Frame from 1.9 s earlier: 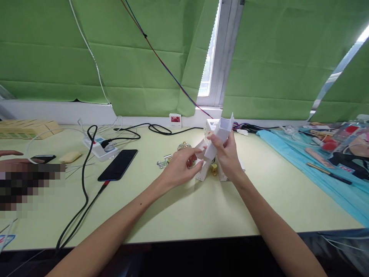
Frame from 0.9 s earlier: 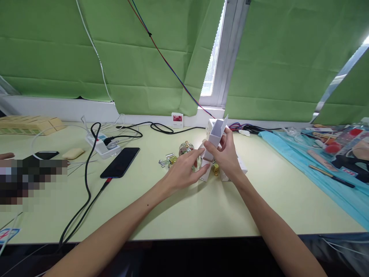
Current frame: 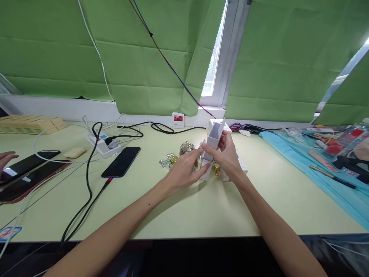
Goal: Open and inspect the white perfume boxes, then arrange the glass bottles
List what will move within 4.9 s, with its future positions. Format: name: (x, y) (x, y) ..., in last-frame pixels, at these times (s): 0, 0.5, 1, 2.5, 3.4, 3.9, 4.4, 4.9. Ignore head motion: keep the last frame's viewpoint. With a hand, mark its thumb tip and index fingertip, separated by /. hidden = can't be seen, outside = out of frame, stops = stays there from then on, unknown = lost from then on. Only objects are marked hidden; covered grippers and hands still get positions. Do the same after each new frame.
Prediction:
white cardboard box insert: (214, 138) (213, 138) (212, 139) (211, 141) (210, 144) (209, 146) (210, 148) (210, 149)
left hand: (208, 164)/(208, 155) (209, 165)/(209, 154) (209, 165)/(208, 156) (208, 165)/(207, 157) (209, 166)/(207, 148) (209, 165)/(204, 143) (209, 165)/(207, 148) (210, 165)/(210, 147)
right hand: (202, 146)/(214, 133) (202, 145)/(216, 129) (201, 147)/(218, 125) (202, 147)/(220, 127) (203, 146)/(222, 132) (202, 145)/(215, 136) (204, 142)/(216, 139) (205, 143)/(216, 143)

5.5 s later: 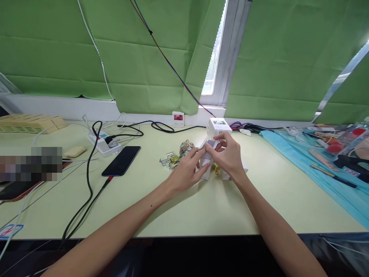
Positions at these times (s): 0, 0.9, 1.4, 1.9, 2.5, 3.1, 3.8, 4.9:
left hand: (208, 164)/(211, 151) (209, 166)/(210, 158) (209, 165)/(209, 159) (209, 165)/(209, 159) (208, 165)/(210, 156) (209, 166)/(212, 158) (209, 166)/(211, 160) (209, 167)/(212, 156)
right hand: (208, 144)/(216, 142) (216, 147)/(217, 144) (216, 146)/(217, 145) (217, 147)/(216, 147) (216, 147)/(213, 147) (214, 148)/(211, 146) stops

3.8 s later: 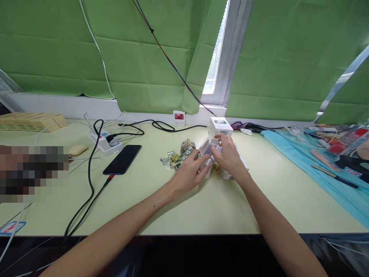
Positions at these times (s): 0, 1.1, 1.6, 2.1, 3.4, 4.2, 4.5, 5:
white perfume box with picture: (206, 165) (207, 164) (207, 164) (207, 163) (198, 143) stops
left hand: (210, 166)/(212, 160) (210, 166)/(213, 155) (210, 166)/(213, 154) (208, 164)/(208, 152) (195, 144)/(190, 148) (197, 147)/(191, 151) (196, 149)/(192, 146) (199, 150)/(193, 141)
right hand: (213, 147)/(213, 139) (214, 149)/(212, 147) (213, 150)/(212, 145) (209, 140)/(213, 138) (196, 159)/(201, 132) (194, 165)/(199, 131) (198, 160)/(199, 131) (204, 159)/(202, 131)

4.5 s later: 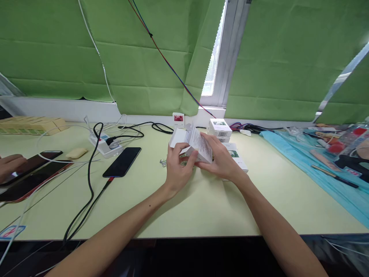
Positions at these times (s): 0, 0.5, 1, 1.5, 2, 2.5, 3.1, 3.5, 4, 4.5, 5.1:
white perfume box with picture: (198, 145) (199, 144) (200, 144) (208, 138) (217, 139) (207, 147) (210, 145) (227, 145) (231, 151) (231, 153) (233, 153)
left hand: (195, 151)/(191, 148) (197, 152)/(192, 143) (196, 152)/(192, 141) (196, 156)/(190, 142) (205, 167)/(208, 161) (211, 171)/(205, 171) (208, 169)/(206, 173) (210, 172)/(208, 178) (210, 174)/(208, 179) (213, 177)/(209, 182) (216, 183)/(212, 189)
right hand: (197, 162)/(198, 133) (203, 160)/(200, 133) (205, 159)/(201, 133) (209, 140)/(208, 134) (219, 136)/(227, 126) (212, 142)/(215, 130) (214, 144)/(218, 132) (230, 142)/(233, 131) (234, 147)/(236, 138) (233, 146)/(239, 138) (211, 143)/(208, 137)

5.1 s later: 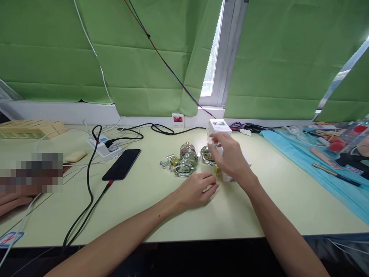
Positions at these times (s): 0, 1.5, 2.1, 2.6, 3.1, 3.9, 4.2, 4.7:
left hand: (217, 185)/(213, 191) (189, 148)/(188, 155) (186, 152)/(184, 157) (186, 165)/(177, 165) (183, 172)/(172, 169) (180, 158)/(170, 166) (176, 155)/(172, 159) (177, 166)/(173, 166)
right hand: (211, 145)/(208, 138) (194, 166)/(190, 166) (191, 164)/(190, 167) (195, 161)/(194, 165) (193, 164)/(193, 168) (188, 168)/(187, 172) (190, 166)/(186, 163) (191, 167)/(185, 160)

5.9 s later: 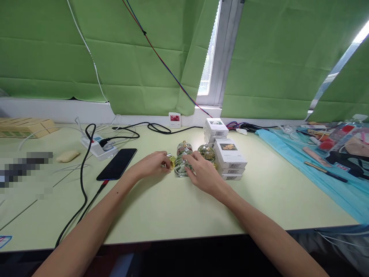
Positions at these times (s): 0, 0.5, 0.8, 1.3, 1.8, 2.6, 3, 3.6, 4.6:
left hand: (168, 169)/(170, 172) (168, 168)/(170, 172) (170, 168)/(170, 172) (172, 165)/(171, 169) (177, 156)/(177, 158) (181, 157)/(185, 156) (184, 159)/(186, 159) (186, 161)/(189, 161) (189, 162)/(191, 161)
right hand: (188, 167)/(182, 161) (188, 167)/(183, 160) (187, 168)/(183, 160) (187, 168)/(182, 160) (188, 168)/(183, 160) (188, 169)/(184, 161) (189, 169)/(187, 163) (190, 169)/(190, 165) (189, 174)/(193, 169)

